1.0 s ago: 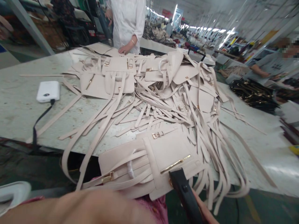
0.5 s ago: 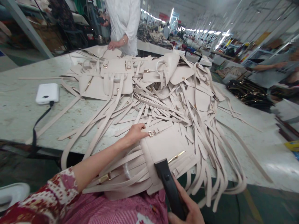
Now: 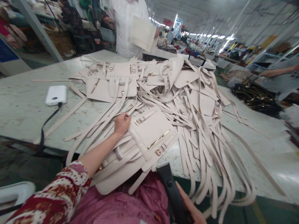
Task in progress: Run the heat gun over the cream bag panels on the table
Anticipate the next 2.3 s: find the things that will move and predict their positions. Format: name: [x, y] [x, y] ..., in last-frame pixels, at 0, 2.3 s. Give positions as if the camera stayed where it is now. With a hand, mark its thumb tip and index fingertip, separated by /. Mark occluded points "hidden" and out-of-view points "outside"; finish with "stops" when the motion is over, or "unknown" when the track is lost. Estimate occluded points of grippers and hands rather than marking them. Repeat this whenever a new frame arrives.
cream bag panel with straps and gold hardware: [135, 148] [144, 129]
left hand: [130, 118]/[129, 119] [162, 141]/[166, 129]

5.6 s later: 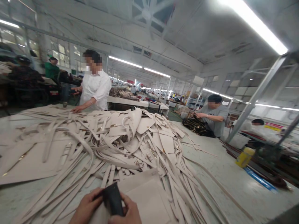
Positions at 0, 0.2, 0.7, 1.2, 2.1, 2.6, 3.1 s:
black handheld heat tool: [114, 200] [126, 207] outside outside outside [163, 201] [157, 197]
cream bag panel with straps and gold hardware: [128, 202] outside stops
left hand: [105, 198]/[109, 193] [104, 202]/[110, 194] [104, 201]/[111, 195] [107, 199]/[104, 209] [108, 196]/[104, 207] [109, 200]/[106, 207] [108, 204]/[108, 205]
right hand: [111, 220]/[118, 194] [121, 201]/[127, 184] outside/[123, 206] outside/[130, 220] outside [159, 194]/[161, 195] [149, 185]/[151, 183]

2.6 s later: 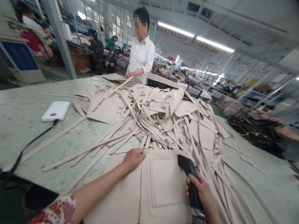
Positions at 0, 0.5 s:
black handheld heat tool: [192, 185] [189, 179]
right hand: [190, 177]/[190, 178] [183, 165]/[184, 164]

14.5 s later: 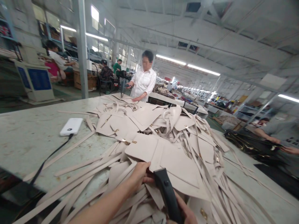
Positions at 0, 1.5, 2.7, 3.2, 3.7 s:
black handheld heat tool: [168, 194] [169, 185] [171, 202] [169, 201] hidden
cream bag panel with straps and gold clasp: [164, 159] [160, 161] [155, 171] [153, 172] [153, 173]
left hand: [153, 163]/[154, 167] [148, 164]/[149, 166] [144, 184]/[145, 185] [139, 185]/[143, 186] [138, 180]/[143, 174]
right hand: [167, 217]/[166, 188] [166, 187]/[168, 174] [168, 215]/[172, 193] [168, 220]/[173, 194] unknown

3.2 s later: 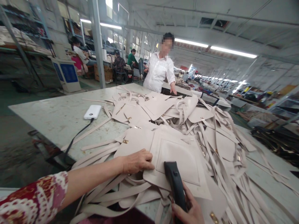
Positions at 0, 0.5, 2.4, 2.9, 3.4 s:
black handheld heat tool: [176, 187] hidden [215, 222] [227, 217] [216, 220]
cream bag panel with straps and gold clasp: [161, 158] [161, 159] [154, 153] [154, 153] [151, 152]
left hand: [148, 168]/[152, 170] [147, 163]/[152, 158] [181, 197]/[192, 184] [181, 187]/[191, 182] [194, 178]/[195, 179]

